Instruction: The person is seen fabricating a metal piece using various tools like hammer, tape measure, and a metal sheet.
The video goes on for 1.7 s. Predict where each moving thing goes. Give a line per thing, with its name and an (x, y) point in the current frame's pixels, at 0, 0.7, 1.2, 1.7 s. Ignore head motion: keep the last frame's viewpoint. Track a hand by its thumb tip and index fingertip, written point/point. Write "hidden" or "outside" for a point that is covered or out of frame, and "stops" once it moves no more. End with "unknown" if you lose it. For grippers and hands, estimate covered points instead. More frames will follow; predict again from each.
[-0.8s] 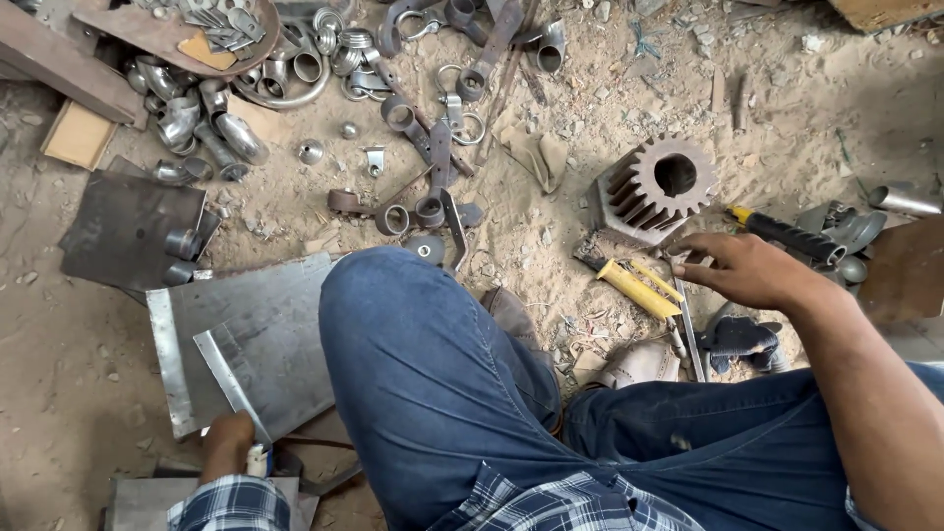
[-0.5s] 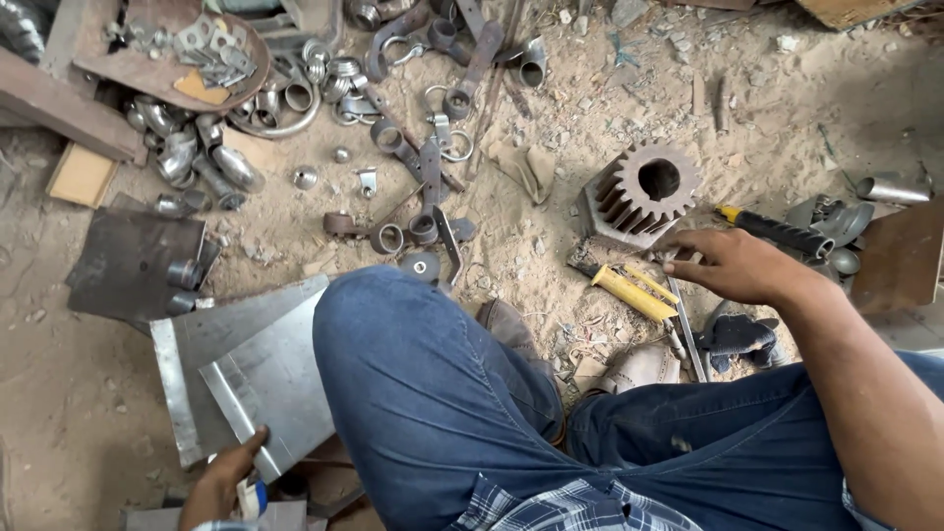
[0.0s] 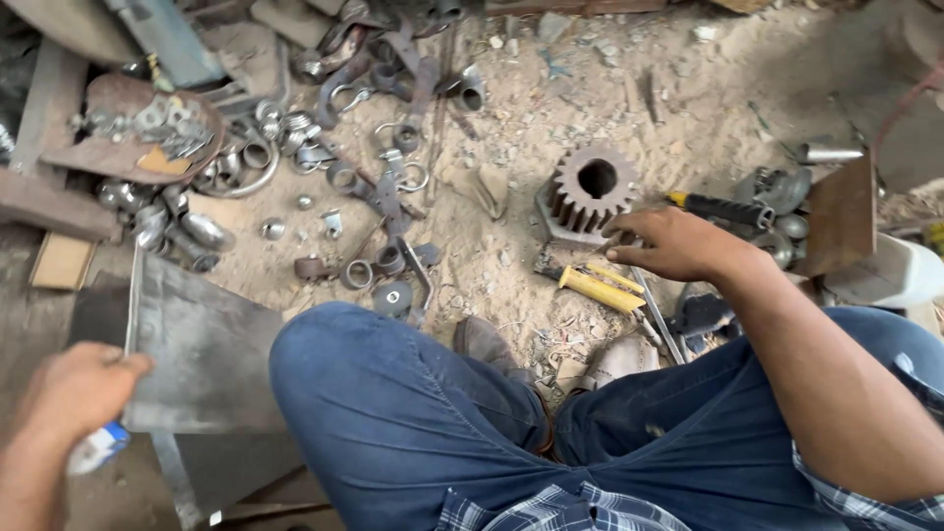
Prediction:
square metal sheet with folded edge: (204, 354) (556, 101) (586, 176) (587, 184)
white and blue tape measure: (97, 447) (401, 136) (526, 242) hidden
left hand: (145, 362)/(124, 370) (493, 136)/(482, 136) (579, 261)/(569, 255) (547, 234)/(525, 206)
right hand: (610, 256)/(610, 231) (719, 136)/(637, 156) (657, 199)/(672, 199) (635, 225)/(673, 210)

